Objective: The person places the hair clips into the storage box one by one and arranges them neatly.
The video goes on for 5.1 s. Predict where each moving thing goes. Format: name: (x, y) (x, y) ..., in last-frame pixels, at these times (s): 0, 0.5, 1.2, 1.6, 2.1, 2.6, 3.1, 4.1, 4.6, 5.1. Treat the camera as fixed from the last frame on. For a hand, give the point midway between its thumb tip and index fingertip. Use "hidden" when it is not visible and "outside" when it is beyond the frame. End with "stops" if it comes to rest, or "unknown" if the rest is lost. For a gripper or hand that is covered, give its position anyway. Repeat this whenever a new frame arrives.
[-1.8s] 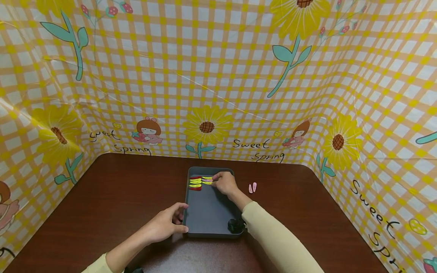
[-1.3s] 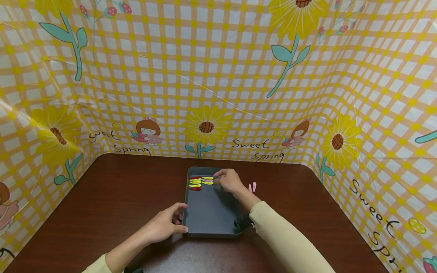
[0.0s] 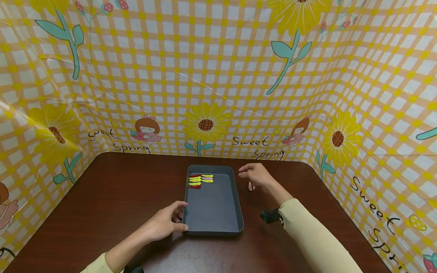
right hand: (251, 172) (258, 172) (264, 177) (265, 179) (266, 181) (266, 181) (267, 183) stops

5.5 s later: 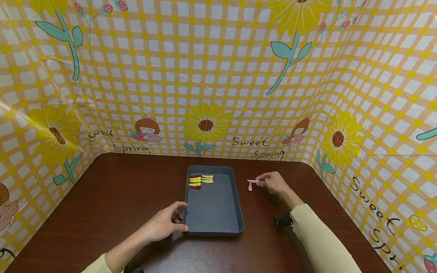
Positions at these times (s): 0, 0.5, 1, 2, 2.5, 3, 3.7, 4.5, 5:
pink hair clip: (253, 181) (249, 178) (244, 174) (229, 170) (221, 172) (214, 174) (207, 180) (206, 182) (207, 184)
right hand: (267, 180) (263, 177) (258, 174) (245, 170) (236, 172) (229, 175) (223, 181) stops

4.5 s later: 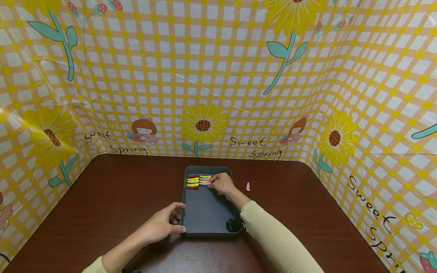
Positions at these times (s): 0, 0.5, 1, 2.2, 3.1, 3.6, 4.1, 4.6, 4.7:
right hand: (220, 183) (219, 184) (220, 184) (220, 184) (227, 176) (236, 174) (244, 174) (251, 176) (252, 176)

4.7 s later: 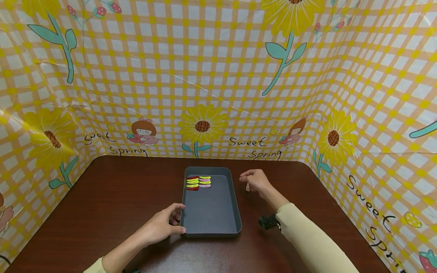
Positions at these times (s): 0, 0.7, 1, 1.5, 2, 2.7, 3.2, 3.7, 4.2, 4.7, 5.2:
right hand: (252, 177) (258, 181) (260, 184) (260, 185) (259, 185) (260, 187) (261, 188) (261, 188) (261, 187) (260, 185) (258, 180)

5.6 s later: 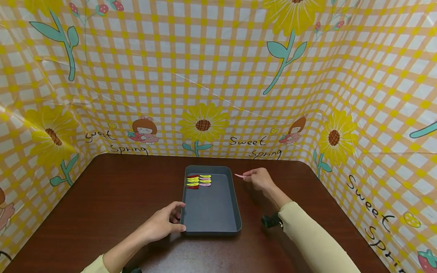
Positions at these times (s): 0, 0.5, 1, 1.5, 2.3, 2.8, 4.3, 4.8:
pink hair clip: (240, 176) (234, 173) (226, 172) (220, 173) (209, 175) (206, 179) (204, 185) (204, 187)
right hand: (255, 176) (248, 174) (241, 172) (235, 173) (225, 175) (221, 180) (219, 185) (219, 186)

